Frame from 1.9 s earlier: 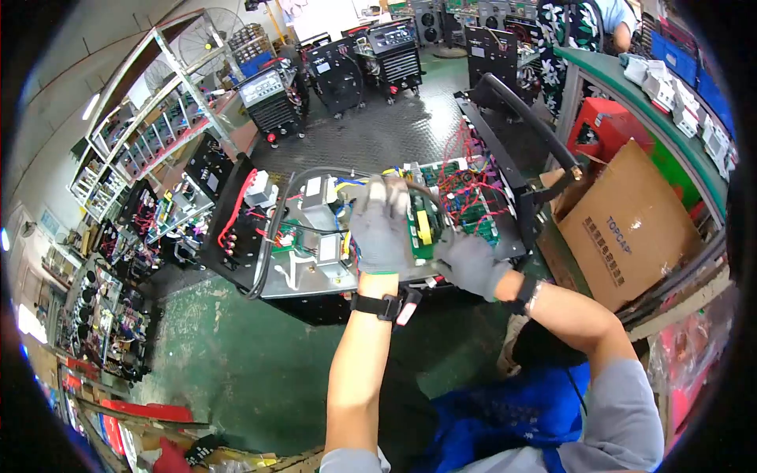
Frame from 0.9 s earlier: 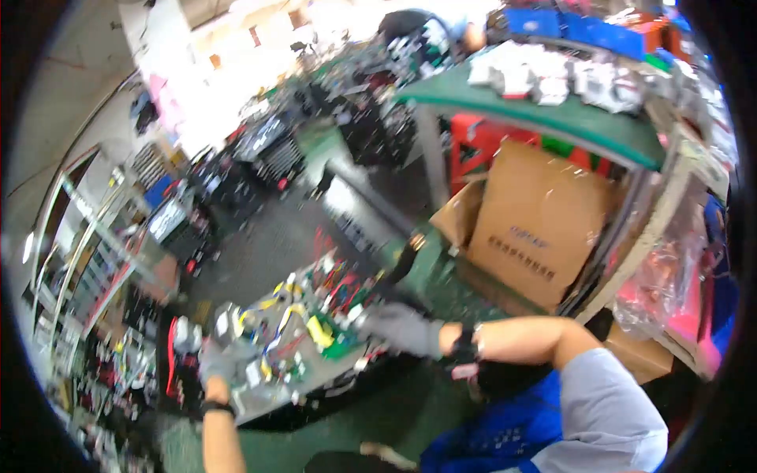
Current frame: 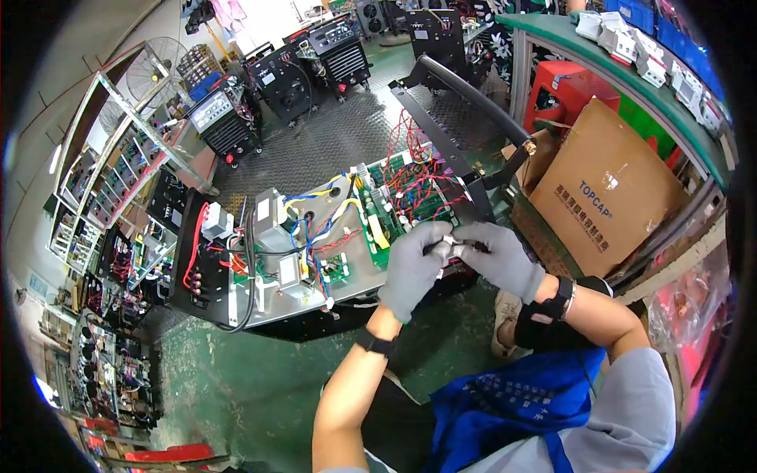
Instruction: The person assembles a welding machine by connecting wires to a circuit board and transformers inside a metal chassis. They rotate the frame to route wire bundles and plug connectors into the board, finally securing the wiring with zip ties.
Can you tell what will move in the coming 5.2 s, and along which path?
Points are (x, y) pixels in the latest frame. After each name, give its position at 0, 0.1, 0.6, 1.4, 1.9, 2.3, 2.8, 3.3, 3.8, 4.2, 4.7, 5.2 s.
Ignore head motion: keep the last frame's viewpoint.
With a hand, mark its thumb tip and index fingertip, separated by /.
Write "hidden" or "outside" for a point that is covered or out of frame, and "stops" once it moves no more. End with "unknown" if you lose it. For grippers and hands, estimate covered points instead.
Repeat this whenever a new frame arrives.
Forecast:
red and black wire with white connector: (452, 242) (452, 238) (452, 244) (458, 224) (435, 227) stops
left hand: (445, 245)/(448, 230) (448, 237)/(450, 225) (451, 244)/(455, 234) (444, 195)/(440, 194) (434, 201)/(432, 191) (419, 193)/(416, 190) (417, 194)/(415, 187) (412, 201)/(409, 189) (419, 195)/(413, 189) (425, 196)/(416, 188) (431, 182)/(425, 178) (433, 183)/(430, 170)
right hand: (462, 248)/(457, 236) (465, 246)/(461, 235) (460, 254)/(461, 245) (475, 224)/(467, 234) (464, 210)/(462, 214) (464, 228)/(455, 225) (475, 271)/(463, 265) (459, 295)/(448, 289) (463, 292)/(451, 291) (457, 300)/(448, 299) (464, 287)/(458, 287) (465, 290)/(458, 289)

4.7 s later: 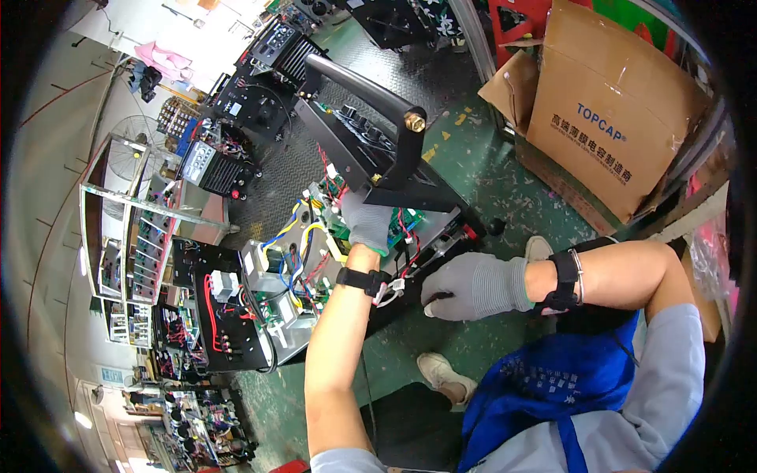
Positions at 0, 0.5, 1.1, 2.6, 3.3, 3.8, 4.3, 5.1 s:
red and black wire with white connector: (406, 231) (406, 231) (406, 231) (405, 224) (407, 241) (401, 236) (401, 247) (395, 201)
left hand: (387, 179)/(381, 177) (387, 183)/(379, 168) (378, 190)/(378, 177) (407, 225)/(392, 227) (394, 234)/(390, 227) (386, 230)/(387, 218) (396, 254)/(390, 238) (399, 269)/(350, 228)
right hand: (434, 310)/(435, 303) (435, 315)/(435, 308) (450, 196)/(447, 145) (420, 284)/(410, 277) (411, 245)/(412, 248) (404, 242)/(407, 248) (401, 252)/(416, 257) (407, 215)/(418, 210)

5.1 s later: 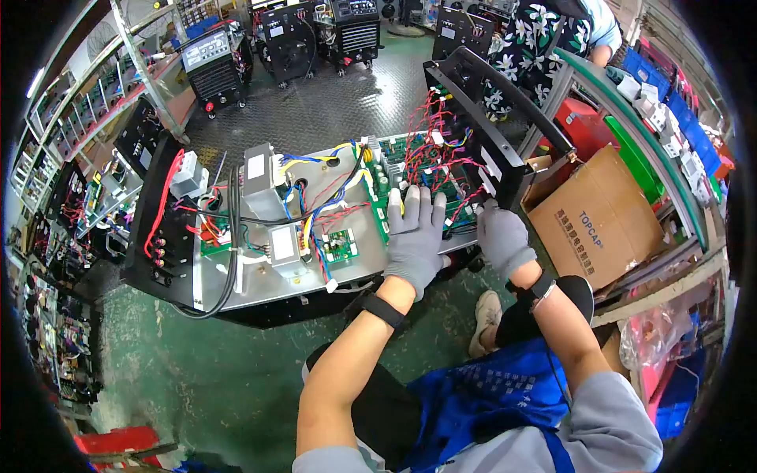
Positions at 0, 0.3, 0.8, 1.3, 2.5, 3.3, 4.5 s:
open welding machine chassis: (331, 219) (331, 219) (331, 219) (331, 219) (331, 219) (331, 219) (314, 209)
red and black wire with white connector: (475, 199) (471, 201) (470, 200) (471, 200) (466, 190) (460, 184) hidden
left hand: (448, 257)/(439, 196) (445, 254)/(437, 196) (443, 248)/(436, 193) (432, 230)/(431, 190) (429, 213)/(430, 186) (432, 217)/(431, 183) (163, 288)/(148, 289)
right hand: (483, 215)/(492, 215) (481, 216)/(488, 213) (475, 210)/(483, 207) (476, 208)/(484, 206) (471, 201)/(474, 196) (466, 221)/(475, 185) (512, 153)/(522, 115)

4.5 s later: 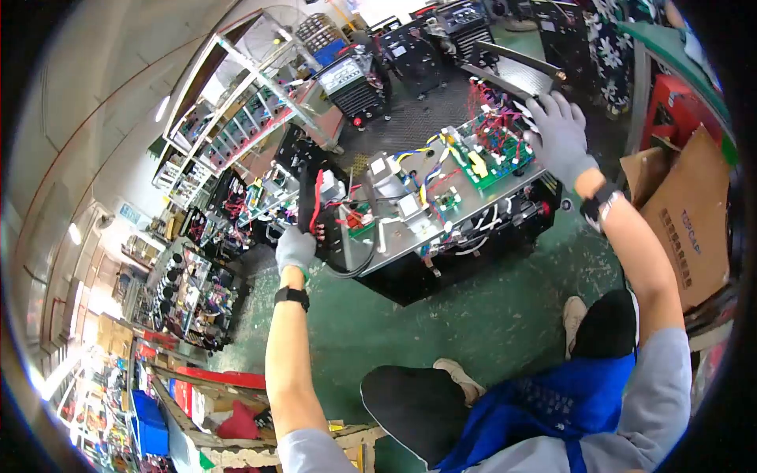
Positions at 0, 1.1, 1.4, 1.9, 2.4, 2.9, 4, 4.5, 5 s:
open welding machine chassis: (420, 195) (437, 192) (434, 191) (452, 206) (470, 209) (467, 238) (442, 279) stops
thick black power cable: (361, 236) (361, 236) (361, 236) (361, 236) (361, 236) (361, 236) (515, 273) (467, 55) (493, 72)
white sleeved wire: (388, 234) (388, 234) (388, 234) hidden hidden hidden hidden hidden (401, 205)
left hand: (308, 234)/(299, 236) (318, 164)/(331, 168) (312, 167)/(320, 169) (318, 224)/(324, 227) (364, 319)/(366, 305) (449, 414)/(449, 396) (463, 327)/(443, 325) (481, 231)/(493, 218) (402, 215)/(409, 220)
right hand: (537, 135)/(534, 101) (515, 249)/(508, 220) (514, 241)/(507, 211) (457, 312)/(456, 255) (542, 283)/(549, 286) (625, 207)/(609, 224) (484, 244)/(459, 212) (471, 84)/(486, 81) (487, 97)/(500, 91)

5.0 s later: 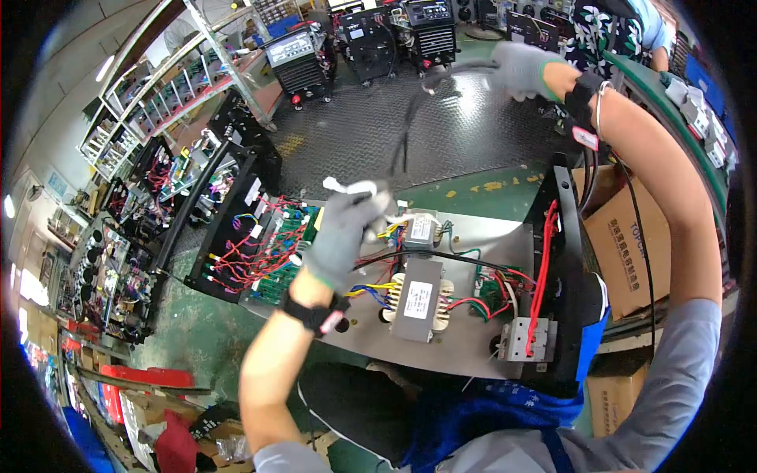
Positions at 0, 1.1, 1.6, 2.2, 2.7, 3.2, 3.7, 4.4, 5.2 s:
white sleeved wire: (355, 187) (344, 249) (359, 225) (423, 195) (428, 203) (425, 212) (415, 221) (414, 223) (412, 213)
left hand: (387, 194)/(389, 202) (309, 239)/(317, 239) (318, 241)/(315, 232) (378, 269)/(353, 241) (377, 275)/(366, 261) (377, 279)/(370, 263) (384, 274)/(376, 263) (381, 276)/(374, 269) (377, 276)/(373, 271)
right hand: (492, 83)/(504, 81) (330, 248)/(337, 241) (332, 232)/(350, 239) (372, 207)/(383, 209) (394, 211)/(401, 208) (389, 215)/(398, 212) (394, 216)/(398, 211) (398, 216)/(393, 214) (387, 210)/(393, 207)

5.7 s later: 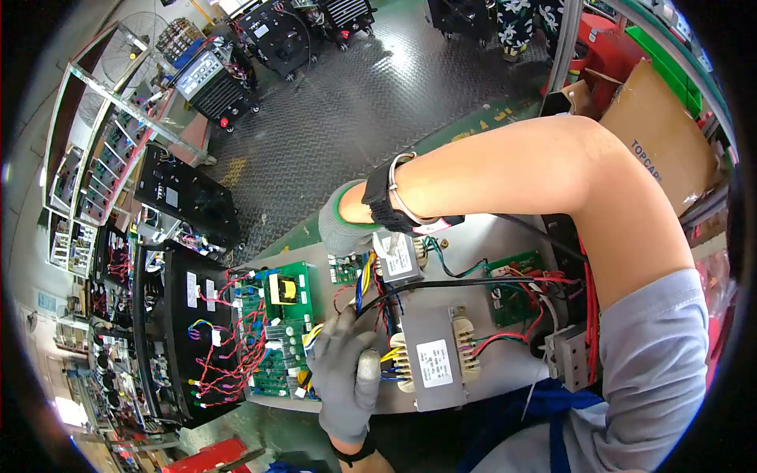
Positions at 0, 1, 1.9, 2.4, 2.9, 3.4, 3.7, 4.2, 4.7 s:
white sleeved wire: (378, 242) (391, 227) (386, 220) (343, 234) (346, 235) (350, 235) (352, 224) stops
thin black sleeved wire: (414, 285) (414, 285) (414, 285) (414, 285) (414, 285) (399, 265) (392, 279) hidden hidden
left hand: (377, 356)/(370, 336) (376, 352)/(367, 336) (407, 364)/(359, 320) (472, 352)/(426, 311) (423, 367)/(389, 332) (358, 339)/(357, 324) (336, 358)/(336, 343) (222, 384)/(224, 361) (206, 390)/(231, 369)
right hand: (355, 245)/(357, 236) (355, 252)/(368, 233) (355, 243)/(362, 233) (289, 229)/(312, 218) (322, 311)/(336, 281) (331, 252)/(331, 239) (451, 253)/(460, 228) (323, 332)/(335, 307) (273, 386)/(278, 375)

